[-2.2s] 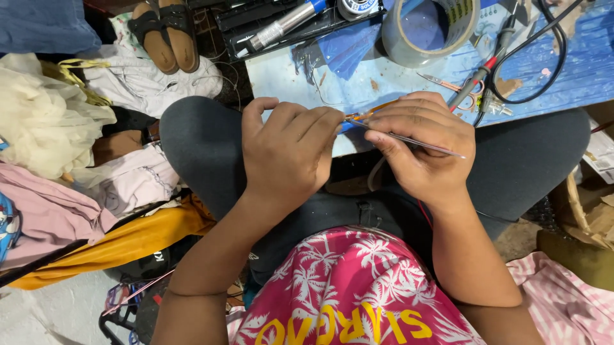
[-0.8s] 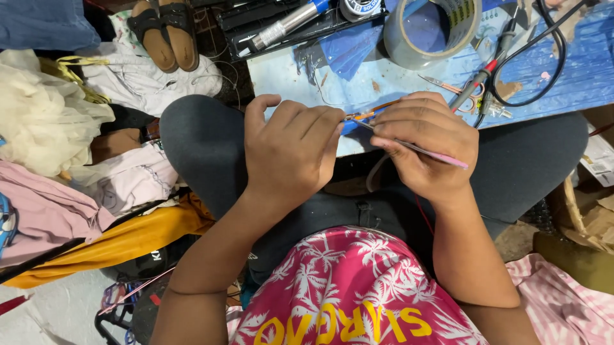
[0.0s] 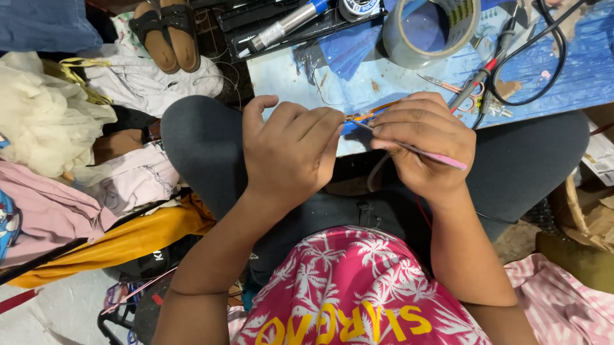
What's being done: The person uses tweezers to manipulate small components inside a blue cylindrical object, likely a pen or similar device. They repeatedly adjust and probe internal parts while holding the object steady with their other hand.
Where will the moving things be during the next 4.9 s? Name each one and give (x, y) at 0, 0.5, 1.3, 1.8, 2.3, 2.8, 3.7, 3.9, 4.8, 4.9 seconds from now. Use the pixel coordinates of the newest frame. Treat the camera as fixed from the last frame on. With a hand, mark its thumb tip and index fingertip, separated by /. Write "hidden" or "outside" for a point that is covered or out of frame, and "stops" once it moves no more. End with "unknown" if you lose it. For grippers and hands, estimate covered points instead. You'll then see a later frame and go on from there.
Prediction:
pink-handled metal tweezers: (411, 147) (416, 143) (419, 136) (418, 132) (418, 128) (418, 125) (419, 118) (419, 119) (429, 138) (427, 149)
right hand: (375, 142)/(374, 139) (377, 130)/(381, 133) (383, 126)/(384, 129) (384, 122)/(383, 125) (384, 115)/(381, 124) (383, 112)/(386, 122) (387, 106)/(400, 111) (387, 107)/(400, 111) (392, 123)/(400, 131) (387, 133)/(393, 136)

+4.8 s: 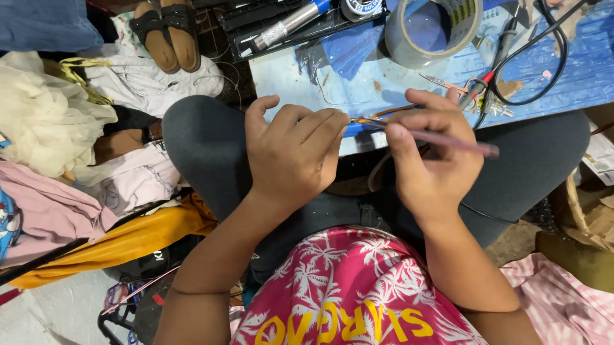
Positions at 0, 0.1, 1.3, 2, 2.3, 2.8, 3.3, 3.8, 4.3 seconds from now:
pink-handled metal tweezers: (432, 137) (430, 149) (405, 152) (406, 151) (402, 153) (403, 153) (405, 149) (407, 148) (410, 143)
right hand: (395, 122)/(402, 131) (390, 132)/(395, 135) (376, 140)/(374, 139) (376, 139)/(373, 140) (368, 140)/(371, 140) (369, 139)/(372, 139) (370, 136)/(372, 138) (370, 137)/(374, 136) (372, 132)/(376, 133)

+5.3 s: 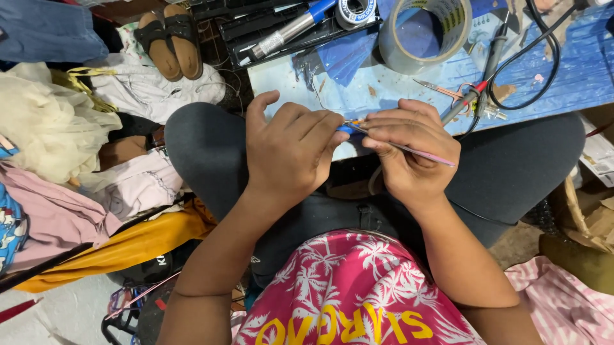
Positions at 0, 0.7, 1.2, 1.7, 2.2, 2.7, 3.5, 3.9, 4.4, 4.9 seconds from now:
pink-handled metal tweezers: (403, 147) (403, 149) (410, 145) (412, 140) (410, 133) (411, 124) (412, 120) stops
right hand: (368, 137)/(368, 139) (367, 138)/(369, 140) (374, 132)/(376, 136) (373, 128)/(380, 130) (375, 120)/(378, 126) (379, 112)/(384, 115) (384, 111)/(391, 111) (383, 109)/(388, 115) stops

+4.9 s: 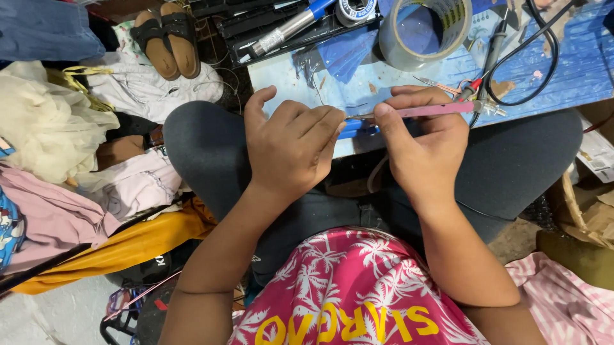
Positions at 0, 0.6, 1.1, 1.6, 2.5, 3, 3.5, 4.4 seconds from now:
pink-handled metal tweezers: (413, 112) (411, 134) (411, 126) (413, 125) (412, 121) stops
right hand: (382, 104)/(386, 109) (376, 127)/(385, 129) (382, 117)/(385, 121) (384, 117)/(387, 119) (382, 113)/(386, 114) (384, 114)/(385, 115) (382, 115)/(383, 117) (385, 111)/(389, 114)

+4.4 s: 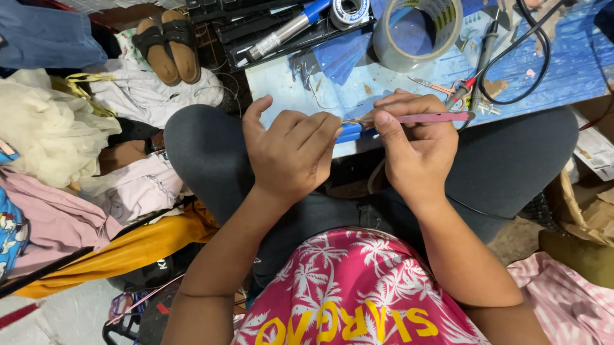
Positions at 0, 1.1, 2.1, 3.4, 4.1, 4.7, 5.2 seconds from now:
pink-handled metal tweezers: (409, 119) (411, 113) (408, 139) (410, 107) (421, 120) (413, 136) (406, 138)
right hand: (381, 111)/(384, 114) (377, 113)/(384, 111) (396, 131)/(395, 137) (395, 99)/(395, 112) (415, 109)/(408, 119) (394, 124)/(390, 130) (391, 126)/(384, 132)

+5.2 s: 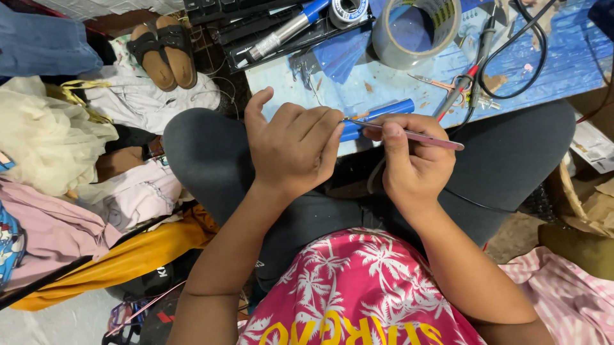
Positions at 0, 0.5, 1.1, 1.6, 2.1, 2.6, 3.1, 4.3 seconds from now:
pink-handled metal tweezers: (406, 134) (411, 130) (402, 141) (394, 151) (397, 147) (400, 142) (402, 135) (402, 138)
left hand: (339, 123)/(340, 117) (349, 130)/(339, 116) (351, 132)/(339, 115) (352, 130)/(340, 114) (337, 124)/(340, 114) (336, 124)/(341, 115) (336, 122)/(340, 114) (334, 119)/(342, 115)
right hand: (391, 123)/(383, 129) (395, 117)/(388, 125) (373, 136)/(377, 133) (370, 143)/(371, 140) (372, 138)/(371, 135) (374, 134)/(372, 131) stops

